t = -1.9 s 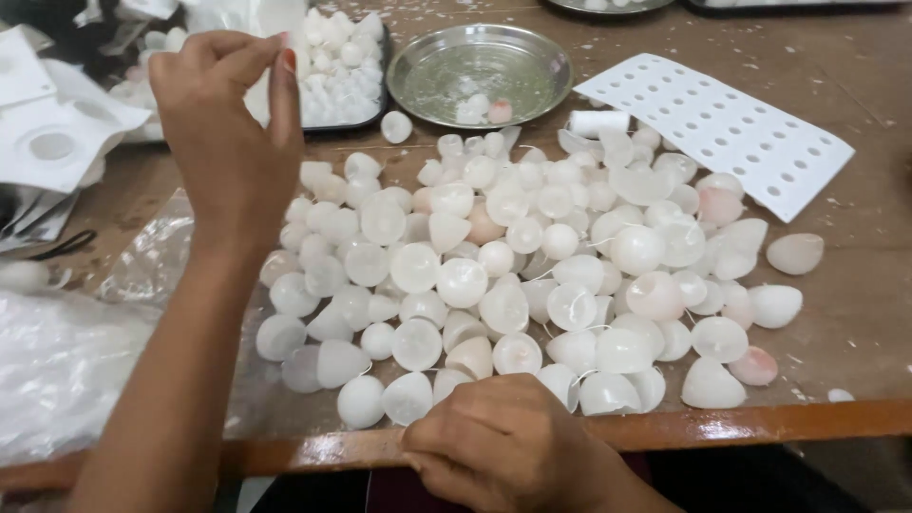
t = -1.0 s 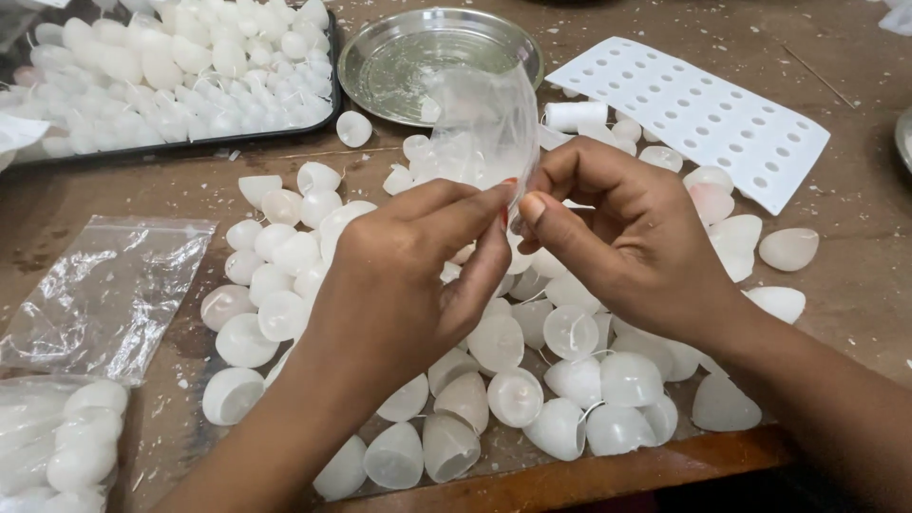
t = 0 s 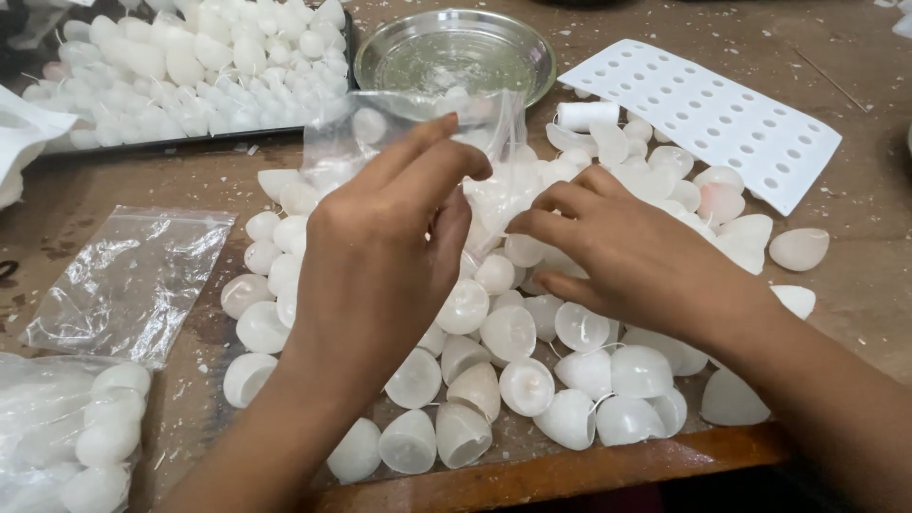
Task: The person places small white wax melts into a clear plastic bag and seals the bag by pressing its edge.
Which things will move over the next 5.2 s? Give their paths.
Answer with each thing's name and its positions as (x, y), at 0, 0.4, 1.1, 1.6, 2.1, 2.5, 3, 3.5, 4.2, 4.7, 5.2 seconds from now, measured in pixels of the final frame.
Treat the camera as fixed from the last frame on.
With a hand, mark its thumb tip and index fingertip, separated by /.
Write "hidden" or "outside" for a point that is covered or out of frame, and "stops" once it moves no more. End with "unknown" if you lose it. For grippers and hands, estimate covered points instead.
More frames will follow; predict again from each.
clear plastic zip bag: (420, 157) (410, 208) (449, 243) (472, 223) (348, 149) (398, 149) (381, 196) (382, 204) (488, 254) (466, 236) (499, 246)
white wax melt: hidden (567, 203) (558, 170) (515, 211) (356, 171) hidden hidden hidden hidden hidden hidden
white wax melt: hidden hidden hidden hidden (591, 234) (591, 234) (588, 227) (600, 211) (530, 220) hidden hidden
left hand: (453, 187)/(470, 162) (476, 218)/(495, 171) (512, 241)/(519, 167) (491, 228)/(510, 143) (310, 114)/(333, 39) (320, 144)/(335, 31) (318, 135)/(339, 39) (367, 184)/(398, 163) (467, 234)/(521, 167) (407, 204)/(479, 150) (467, 220)/(515, 148)
right hand: (538, 291)/(514, 229) (580, 248)/(563, 192) (563, 205)/(550, 146) (562, 206)/(550, 160) (649, 111)/(671, 94) (609, 184)/(614, 172) (590, 243)/(568, 198) (620, 233)/(582, 200) (538, 255)/(544, 235) (573, 229)/(573, 204) (588, 247)/(583, 204)

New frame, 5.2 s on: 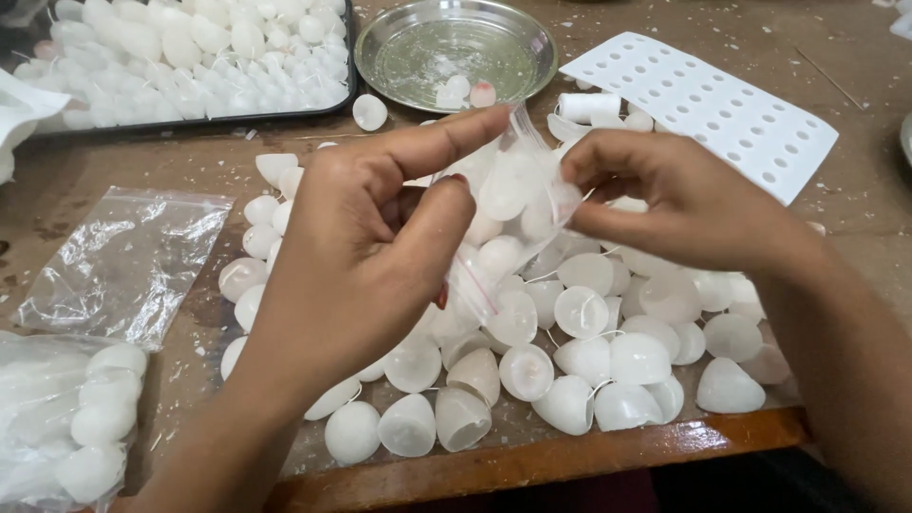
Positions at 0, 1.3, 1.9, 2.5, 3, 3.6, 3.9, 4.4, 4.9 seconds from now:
clear plastic zip bag: (492, 221) (501, 297) (540, 191) (447, 120) (427, 114) (571, 259) (553, 268) (557, 268) (559, 280)
left hand: (460, 193)/(508, 122) (428, 189)/(530, 105) (500, 162)/(522, 175) (368, 78)/(417, 100) (314, 81)/(362, 87) (519, 193)/(548, 208) (512, 181)/(532, 180) (518, 191)/(531, 181) (528, 197)/(530, 186)
right hand: (572, 232)/(566, 190) (563, 307)/(562, 120) (600, 127)/(582, 119) (550, 205)/(517, 184) (562, 212)/(550, 209) (642, 156)/(600, 152) (588, 165)/(573, 171) (579, 174)/(568, 169) (566, 188)/(558, 182)

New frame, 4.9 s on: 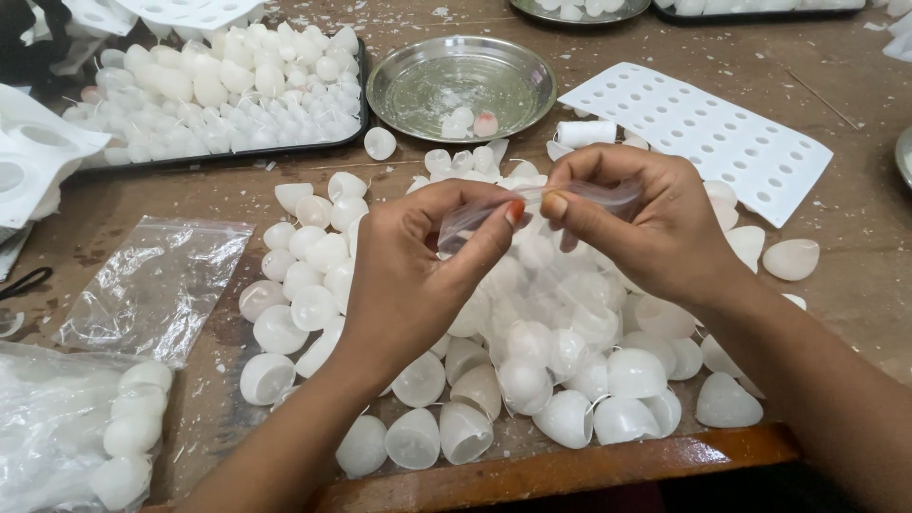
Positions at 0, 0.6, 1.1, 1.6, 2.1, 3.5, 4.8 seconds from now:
left hand: (513, 216)/(518, 205) (522, 230)/(517, 206) (518, 221)/(514, 204) (508, 214)/(510, 198) (523, 225)/(521, 210) (531, 232)/(525, 218) (528, 212)/(510, 209)
right hand: (553, 206)/(547, 200) (556, 223)/(553, 212) (559, 206)/(560, 200) (551, 208)/(565, 168) (533, 224)/(554, 206) (540, 222)/(555, 212) (550, 208)/(561, 197)

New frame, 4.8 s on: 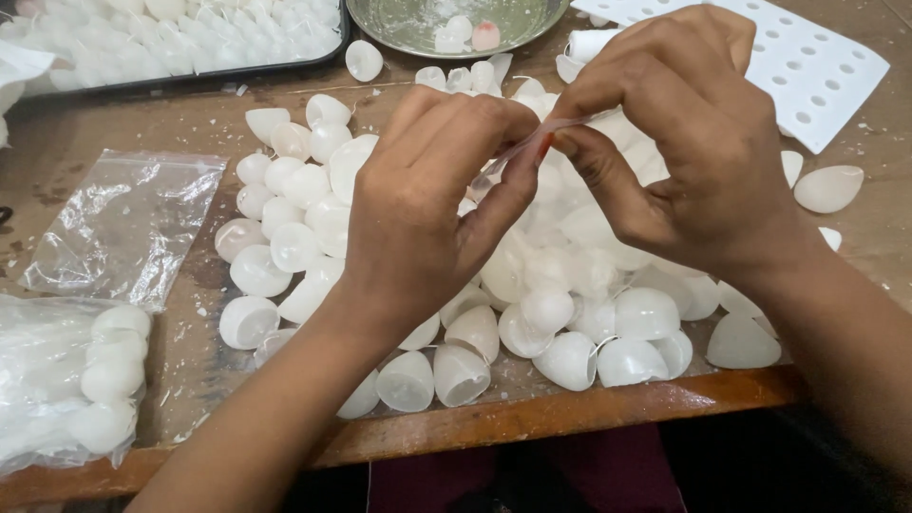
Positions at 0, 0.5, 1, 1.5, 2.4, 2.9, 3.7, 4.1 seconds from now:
clear plastic zip bag: (556, 242) (561, 249) (561, 243) (561, 225) (568, 228) (568, 225) (564, 237) (563, 237)
left hand: (543, 144)/(522, 138) (538, 153)/(528, 138) (541, 158)/(530, 132) (516, 144)/(517, 127) (533, 149)/(532, 126) (530, 147)/(529, 125) (533, 160)/(539, 138) (537, 159)/(528, 141)
right hand: (568, 141)/(582, 126) (546, 151)/(570, 129) (562, 150)/(586, 134) (565, 143)/(571, 114) (571, 142)/(577, 127) (564, 155)/(565, 125) stops

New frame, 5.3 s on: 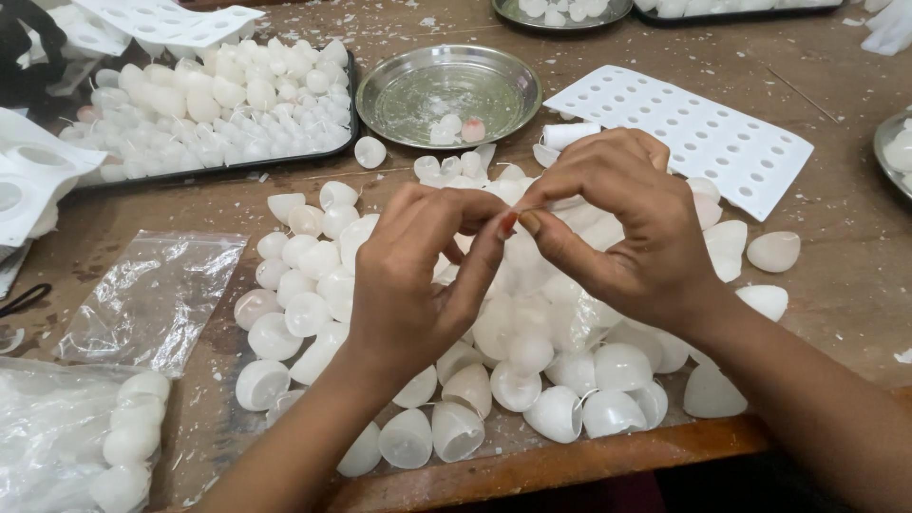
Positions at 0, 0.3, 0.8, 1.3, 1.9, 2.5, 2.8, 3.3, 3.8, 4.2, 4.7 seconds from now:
clear plastic zip bag: (534, 292) (535, 286) (537, 298) (537, 298) (537, 301) (536, 294) (509, 269) (506, 291) (504, 284) (500, 296) (505, 298)
left hand: (505, 227)/(500, 213) (493, 221)/(490, 213) (507, 231)/(499, 215) (510, 234)/(505, 217) (505, 234)/(503, 218) (509, 236)/(499, 220) (439, 197)/(441, 183) (489, 216)/(446, 169) (481, 203)/(477, 185) (483, 213)/(477, 202) (501, 221)/(495, 203)
right hand: (530, 226)/(535, 210) (539, 215)/(548, 200) (534, 230)/(541, 215) (543, 224)/(546, 215) (538, 231)/(545, 222) (564, 223)/(566, 216) (578, 205)/(579, 177) (532, 234)/(540, 189) (549, 215)/(544, 196) (534, 222)/(532, 194) (534, 218)/(534, 199)

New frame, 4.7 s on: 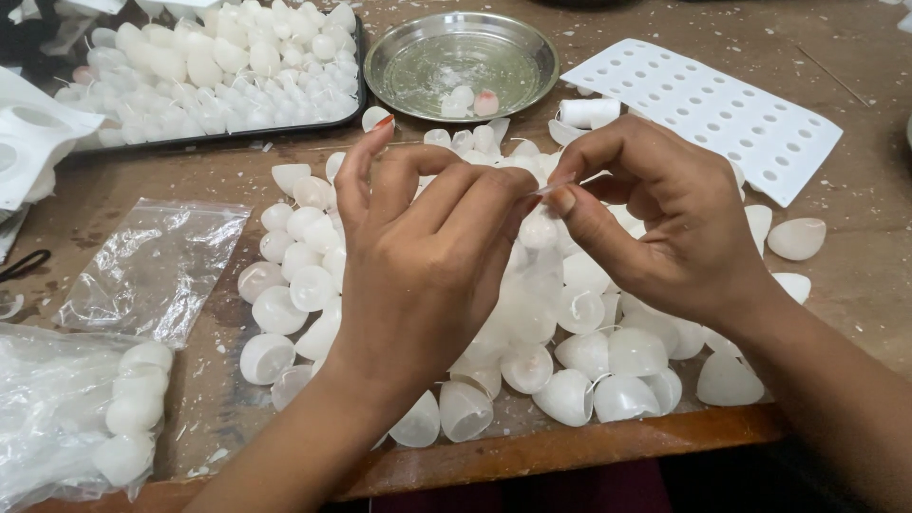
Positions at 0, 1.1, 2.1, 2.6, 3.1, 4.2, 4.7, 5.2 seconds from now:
left hand: (524, 203)/(520, 183) (523, 204)/(516, 187) (522, 203)/(510, 188) (506, 212)/(499, 198) (510, 213)/(507, 194) (519, 209)/(505, 193) (507, 217)/(508, 198) (511, 214)/(507, 197)
right hand: (558, 201)/(559, 181) (560, 197)/(564, 181) (550, 205)/(543, 191) (545, 214)/(537, 196) (542, 214)/(537, 196) (550, 205)/(546, 193) (540, 212)/(532, 198) (534, 220)/(539, 196)

